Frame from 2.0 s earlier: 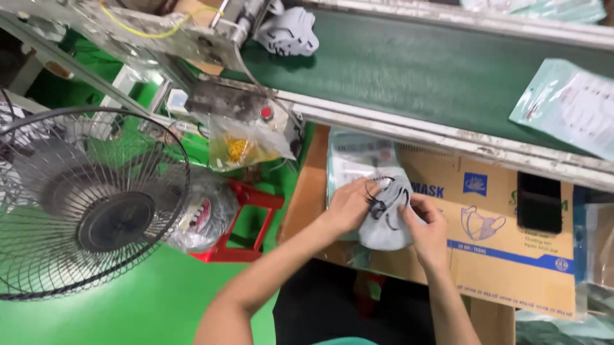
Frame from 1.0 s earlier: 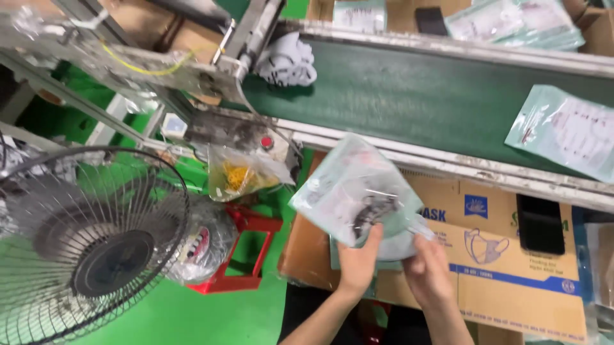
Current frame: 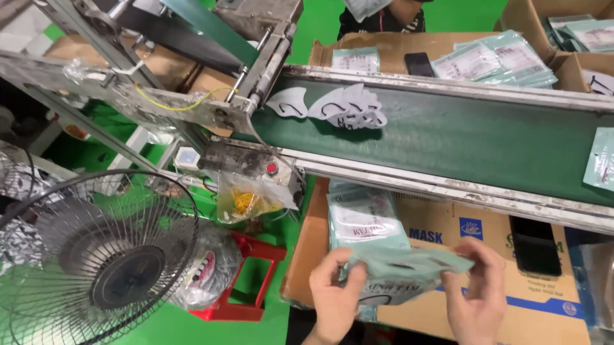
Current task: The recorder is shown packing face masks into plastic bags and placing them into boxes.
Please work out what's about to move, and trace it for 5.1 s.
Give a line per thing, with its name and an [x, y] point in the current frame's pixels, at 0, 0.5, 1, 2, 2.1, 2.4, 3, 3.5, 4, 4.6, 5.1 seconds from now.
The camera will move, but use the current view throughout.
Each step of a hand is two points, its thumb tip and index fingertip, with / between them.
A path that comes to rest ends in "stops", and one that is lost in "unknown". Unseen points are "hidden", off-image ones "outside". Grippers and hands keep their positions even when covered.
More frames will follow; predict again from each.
stack of grey face masks: [398, 285] [414, 309] [405, 300] [555, 125] [555, 125] [555, 125] [555, 125] [555, 125] [555, 125] [555, 125] hidden
mint-green plastic mask bag: [403, 276] [413, 297] [405, 289] [558, 128] stops
stack of grey face masks: [349, 107] [349, 107] [349, 107] [460, 224] [494, 271] [496, 323] [478, 295] [462, 295] [461, 302] [445, 297] [444, 266]
left hand: [370, 269]/[367, 262] [377, 285]/[375, 282] [392, 286]/[391, 281] [446, 229]/[453, 224] [467, 275]/[479, 263] [479, 331]/[489, 308] [449, 311]/[453, 260] [440, 300]/[450, 255] [447, 329]/[440, 255] [442, 326]/[435, 259] [435, 285]/[435, 247]
right hand: [446, 272]/[463, 251] [456, 272]/[456, 271] [416, 288]/[419, 274] [461, 262]/[481, 222] [459, 277]/[471, 244] [481, 311]/[481, 287] [450, 320]/[506, 264] [464, 309]/[517, 262] [446, 319]/[494, 268] [435, 314]/[480, 262] [470, 282]/[466, 274]

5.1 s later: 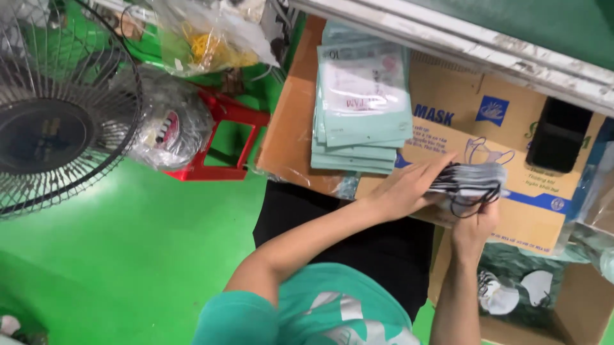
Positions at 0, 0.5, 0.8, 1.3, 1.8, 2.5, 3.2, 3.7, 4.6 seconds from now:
stack of grey face masks: [467, 182] [399, 162] [400, 164] [421, 147] [373, 133] [387, 199] [418, 238] [408, 231] hidden
mint-green plastic mask bag: [365, 94] [362, 109] [359, 113] [437, 86] [353, 96] [398, 203] [426, 231] [414, 224] hidden
mint-green plastic mask bag: hidden hidden hidden hidden hidden [352, 114] [352, 114] [352, 114] [352, 94]
left hand: [440, 194]/[455, 153] [367, 151]/[373, 142] [368, 156]/[376, 146] [380, 167]/[369, 148] [364, 143]/[363, 121] [402, 217]/[405, 195] [389, 212]/[385, 206] [402, 218]/[404, 213] [315, 106]/[309, 88]
right hand: [475, 190]/[472, 181] [423, 160]/[425, 151] [416, 155]/[414, 143] [438, 149]/[451, 139] [391, 178]/[388, 160] [419, 218]/[428, 198] [481, 201]/[491, 190] [422, 211]/[427, 210] [395, 134]/[407, 108]

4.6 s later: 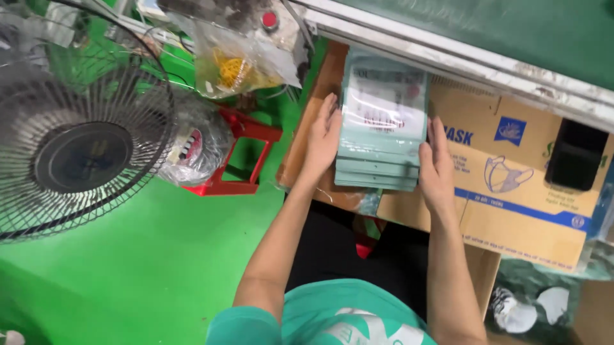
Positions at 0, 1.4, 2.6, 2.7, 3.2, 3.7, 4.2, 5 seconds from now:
stack of grey face masks: hidden outside [575, 218] [577, 219] [597, 246] [589, 244] [605, 225] outside
mint-green plastic mask bag: [384, 105] [399, 118] stops
left hand: [341, 116]/[334, 97] [332, 126]/[310, 96] [489, 216]/[506, 153] [486, 227]/[500, 156] [488, 215]/[509, 160] [498, 220]/[496, 146] [474, 199]/[487, 175] [510, 212]/[527, 142]
right hand: [424, 145]/[436, 119] [428, 25]/outside [501, 203]/[535, 165] [493, 202]/[556, 163] [485, 216]/[569, 167] [491, 204]/[575, 163] [535, 194]/[568, 180] [534, 202]/[609, 166]

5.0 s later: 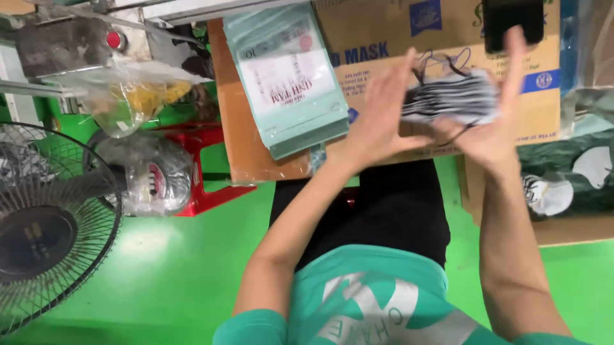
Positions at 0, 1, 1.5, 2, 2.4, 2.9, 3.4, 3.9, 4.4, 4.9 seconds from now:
stack of grey face masks: [451, 99] [350, 121] [362, 114] [336, 125] [344, 102] [263, 177] [287, 169] [337, 161] [356, 136] hidden
mint-green plastic mask bag: [288, 84] [279, 83] [310, 72] [322, 109] [334, 102] [248, 174] [273, 157] [327, 150] [350, 125] outside
left hand: [434, 140]/[409, 61] [309, 116]/[307, 110] [328, 141]/[325, 131] [333, 153]/[325, 129] [347, 169]/[346, 142] [225, 196]/[195, 168] [214, 154]/[211, 152] [296, 159]/[291, 154] [326, 122]/[318, 115] [255, 118]/[225, 80]
right hand: [437, 125]/[515, 44] [367, 110]/[366, 94] [376, 114]/[382, 100] [366, 136]/[384, 111] [371, 149]/[375, 122] [338, 162]/[332, 138] [368, 111]/[369, 98] [379, 124]/[379, 119] [384, 113]/[383, 105] outside

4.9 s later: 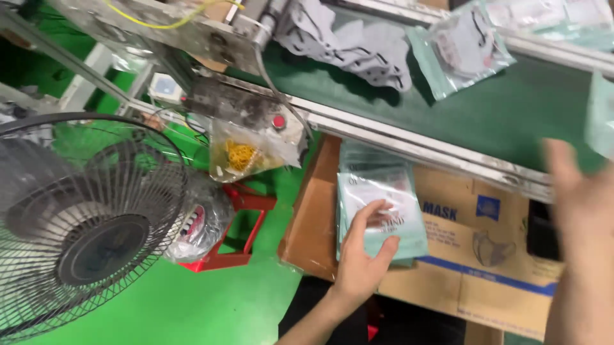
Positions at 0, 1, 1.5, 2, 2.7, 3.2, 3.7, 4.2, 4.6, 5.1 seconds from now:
stack of grey face masks: [369, 53] [499, 245] [484, 256] [528, 252] [442, 221] [424, 219] [447, 203] [451, 264] [468, 291] [464, 287]
mint-green plastic mask bag: [382, 213] [382, 213] [382, 213] [390, 202] [425, 191] [408, 189] [467, 211] [472, 261] [481, 285] [474, 281]
left hand: [400, 239]/[387, 200] [483, 263]/[493, 219] [484, 267]/[484, 215] [409, 249]/[417, 236] [450, 247]/[459, 241] [438, 234]/[426, 220] [482, 316]/[480, 303] [470, 273]/[472, 265] [469, 283]/[461, 277] [489, 294]/[485, 282]
right hand: [512, 134]/[558, 100] [498, 272]/[561, 233] [485, 284]/[546, 242] [550, 263]/[550, 248] [468, 239]/[481, 237] [466, 245]/[463, 229] [494, 254]/[496, 242] [529, 275]/[549, 259] [538, 273]/[543, 260] [503, 284]/[506, 273]

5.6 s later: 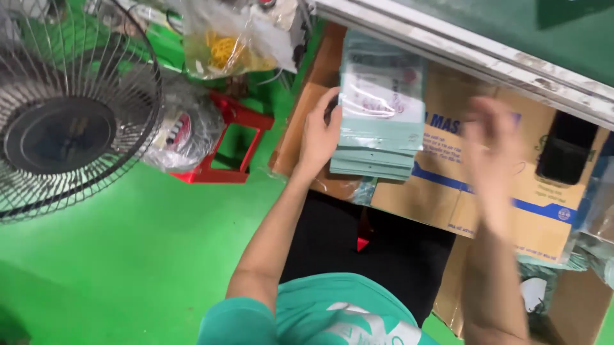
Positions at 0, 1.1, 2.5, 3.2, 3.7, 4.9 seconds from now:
stack of grey face masks: hidden hidden [546, 192] [550, 192] [567, 192] [495, 180]
mint-green plastic mask bag: [382, 101] [377, 111] [387, 118] [387, 118] [396, 118] [420, 123]
pile of empty mint-green bags: [379, 107] [364, 105] [511, 142] stops
left hand: [339, 108]/[334, 86] [352, 96]/[329, 70] [481, 210]/[495, 147] [497, 203]/[496, 154] [397, 166]/[409, 152] [419, 171]/[413, 149]
right hand: [488, 121]/[494, 104] [434, 104]/[445, 83] [491, 201]/[539, 162] [490, 208]/[551, 175] [542, 190]/[547, 179] [467, 176]/[479, 165]

